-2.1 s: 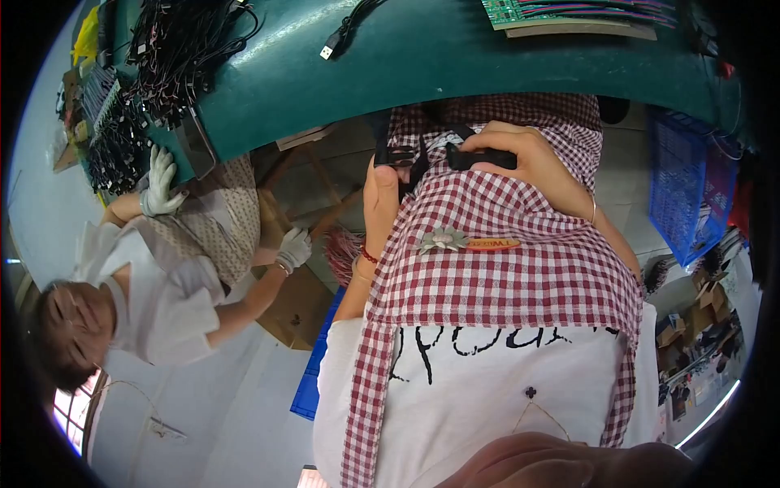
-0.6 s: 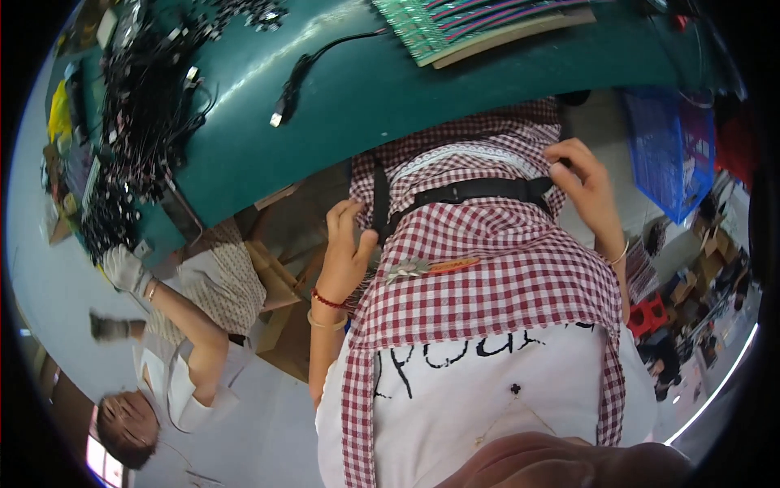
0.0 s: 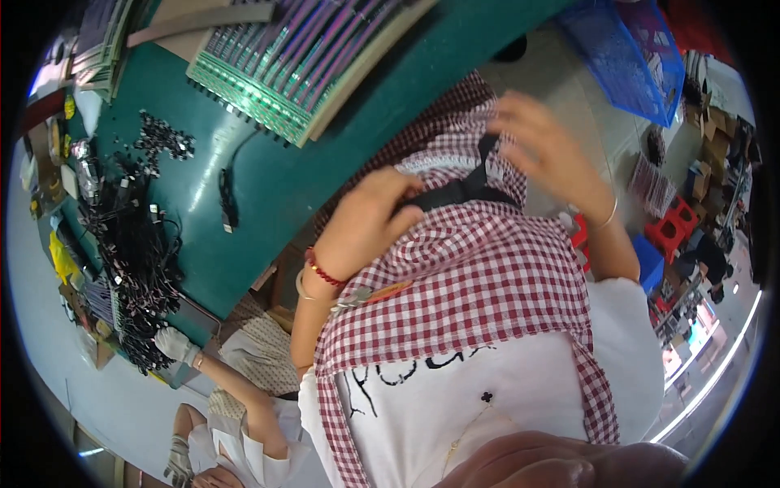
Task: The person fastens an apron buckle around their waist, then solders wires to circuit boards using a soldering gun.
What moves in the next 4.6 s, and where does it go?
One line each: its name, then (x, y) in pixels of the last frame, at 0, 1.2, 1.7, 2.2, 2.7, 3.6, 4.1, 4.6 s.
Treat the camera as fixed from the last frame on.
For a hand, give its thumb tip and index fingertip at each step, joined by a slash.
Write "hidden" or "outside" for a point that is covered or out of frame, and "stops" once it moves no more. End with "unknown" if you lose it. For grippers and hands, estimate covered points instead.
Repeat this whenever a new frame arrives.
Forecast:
red soldering gun: hidden hidden hidden hidden outside (318, 47) (459, 113) (457, 115)
black USB cable: (228, 193) hidden (251, 155) (242, 215) (228, 169) (304, 160) hidden hidden
left hand: (420, 213)/(417, 189) (234, 168)/(219, 160) (230, 173)/(227, 173) (269, 148)/(263, 149) (280, 160)/(265, 163) (285, 175)/(269, 175) (268, 146)/(258, 151) (267, 148)/(257, 150)
right hand: (502, 153)/(493, 125) (666, 25)/(641, 6) outside outside (502, 54)/outside (314, 145)/(315, 138) (481, 152)/(456, 112) (473, 158)/(460, 129)

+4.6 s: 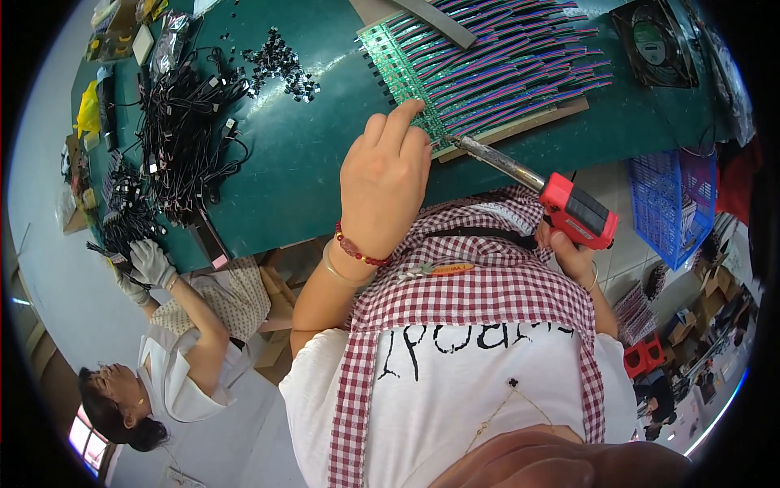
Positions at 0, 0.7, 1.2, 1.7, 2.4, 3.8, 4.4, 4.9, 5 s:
red soldering gun: (575, 211) (558, 138) (585, 158) (577, 213) (565, 218) (573, 225) (571, 221) (608, 209) (620, 200)
black USB cable: hidden (461, 178) hidden hidden hidden (343, 155) (343, 155) (354, 156) (353, 159)
left hand: (420, 148)/(416, 146) (457, 182)/(455, 183) (426, 160)/(422, 158) (417, 148)/(415, 144) (420, 150)/(415, 147) (418, 151)/(416, 146) (418, 148)/(416, 145) (423, 155)/(420, 144) (415, 153)/(410, 140)
right hand: (547, 237)/(545, 211) (486, 179)/(490, 171) (521, 182)/(532, 144) (542, 239)/(542, 210) (536, 238)/(534, 221) (536, 247)/(537, 232) (538, 244)/(537, 228) (587, 219)/(576, 182) (601, 211)/(589, 171)

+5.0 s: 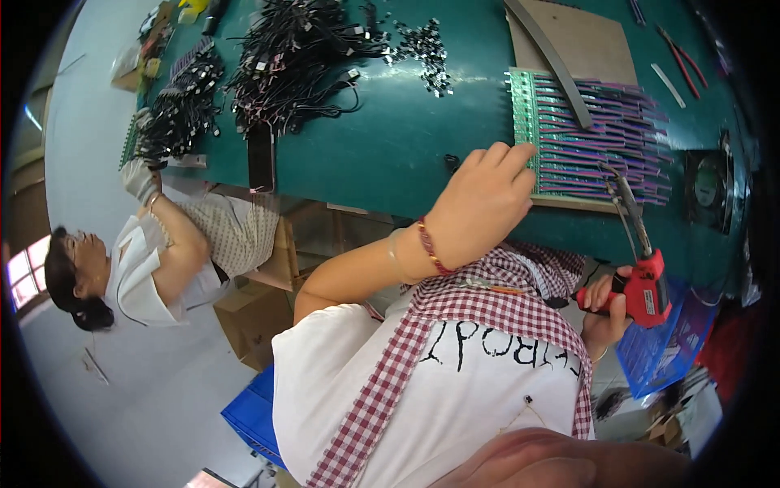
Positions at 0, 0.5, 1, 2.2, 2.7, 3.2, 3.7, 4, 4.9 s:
red soldering gun: (645, 288) (676, 281) (696, 255) (635, 178) (623, 177) (609, 174) (641, 228) (608, 280) (616, 223)
black USB cable: hidden (348, 82) (362, 106) (551, 176) (535, 187) (553, 182) (489, 160) (452, 149) (480, 158)
left hand: (509, 185)/(513, 173) (382, 109)/(373, 108) (388, 141)/(391, 136) (549, 181)/(552, 175) (552, 178)/(547, 179) (551, 185)/(547, 184) (519, 172)/(519, 171) (508, 173)/(508, 173) (531, 210)/(531, 206)
right hand: (621, 299)/(622, 265) (655, 286)/(654, 250) (679, 261)/(672, 220) (582, 191)/(592, 179) (571, 188)/(576, 188) (569, 190)/(576, 186) (601, 232)/(614, 206) (579, 291)/(585, 261) (563, 234)/(575, 206)

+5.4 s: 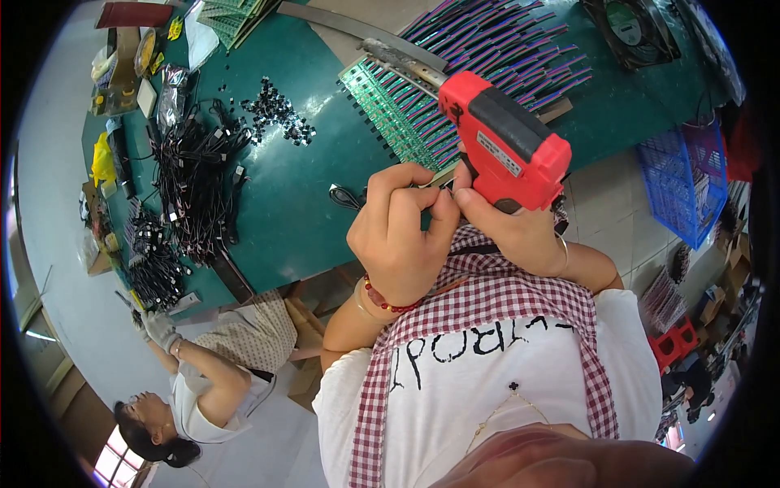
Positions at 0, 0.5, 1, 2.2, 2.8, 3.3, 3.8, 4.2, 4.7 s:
red soldering gun: (502, 139) (571, 197) (568, 216) (573, 221) (576, 222) (593, 215) (618, 185) (630, 171) (546, 95)
black USB cable: hidden hidden hidden hidden hidden hidden hidden (246, 183) (227, 206)
left hand: (438, 193)/(428, 197) (404, 167)/(400, 173) (407, 169)/(400, 176) (412, 172)/(401, 173) (413, 172)/(401, 168) (413, 171)/(401, 166) (387, 174)/(367, 159) (247, 191)/(240, 189) (224, 201)/(231, 180)
right hand: (461, 194)/(460, 175) (542, 228)/(534, 191) (539, 247)/(533, 221) (544, 251)/(539, 218) (545, 253)/(541, 221) (557, 242)/(549, 204) (587, 211)/(576, 171) (598, 191)/(585, 150) (495, 158)/(485, 99)

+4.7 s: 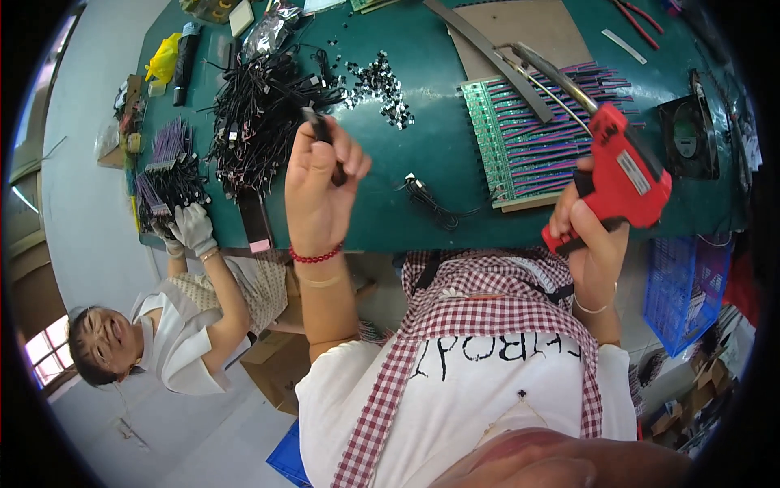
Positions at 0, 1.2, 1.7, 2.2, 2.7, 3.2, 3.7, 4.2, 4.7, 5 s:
red soldering gun: (625, 171) (566, 139) (604, 138) (582, 148) (592, 149) (593, 152) (590, 164) (592, 167) (621, 231) (608, 250)
black USB cable: (327, 144) (412, 175) (436, 182) (430, 185) (424, 187) (524, 182) (438, 194) (419, 171) (402, 151) (401, 150)
left hand: (329, 138)/(340, 122) (394, 161)/(404, 152) (432, 172)/(430, 154) (464, 188)/(460, 170) (510, 198)/(501, 191) (515, 194)/(501, 194) (521, 202)/(518, 194) (500, 186)/(501, 183) (482, 166)/(480, 165) (481, 171)/(478, 171)
right hand: (577, 201)/(580, 156) (518, 171)/(533, 129) (557, 162)/(572, 124) (528, 185)/(546, 139) (537, 174)/(556, 136) (536, 181)/(555, 141) (539, 191)/(564, 153) (547, 188)/(564, 157) (598, 246)/(594, 214) (585, 270)/(579, 240)

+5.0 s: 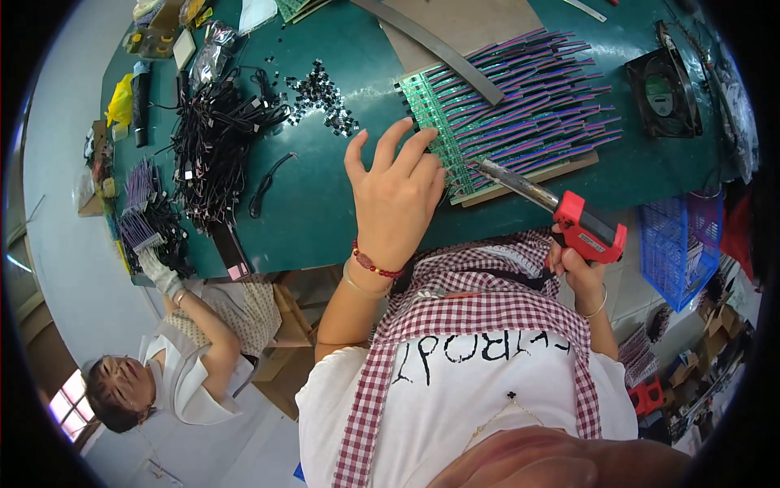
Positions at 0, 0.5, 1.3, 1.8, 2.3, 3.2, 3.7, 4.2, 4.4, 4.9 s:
red soldering gun: (587, 228) (582, 230) (585, 247) (586, 245) (595, 242) (593, 235) (583, 247) (572, 248) (571, 249) (593, 250)
black USB cable: (347, 162) (346, 161) (348, 165) (353, 168) (359, 171) (359, 172) stops
left hand: (434, 168)/(431, 169) (434, 166)/(429, 170) (434, 165)/(432, 169) (438, 170)/(432, 172) (444, 174)/(449, 169) (451, 170)/(449, 168) (441, 175)/(434, 176) stops
right hand: (565, 253)/(556, 221) (555, 255)/(551, 226) (553, 267)/(551, 235) (557, 267)/(554, 235) (565, 263)/(563, 231) (566, 254)/(560, 226) (554, 270)/(550, 239) (545, 273)/(543, 246) (545, 271)/(542, 254) (563, 271)/(559, 239)

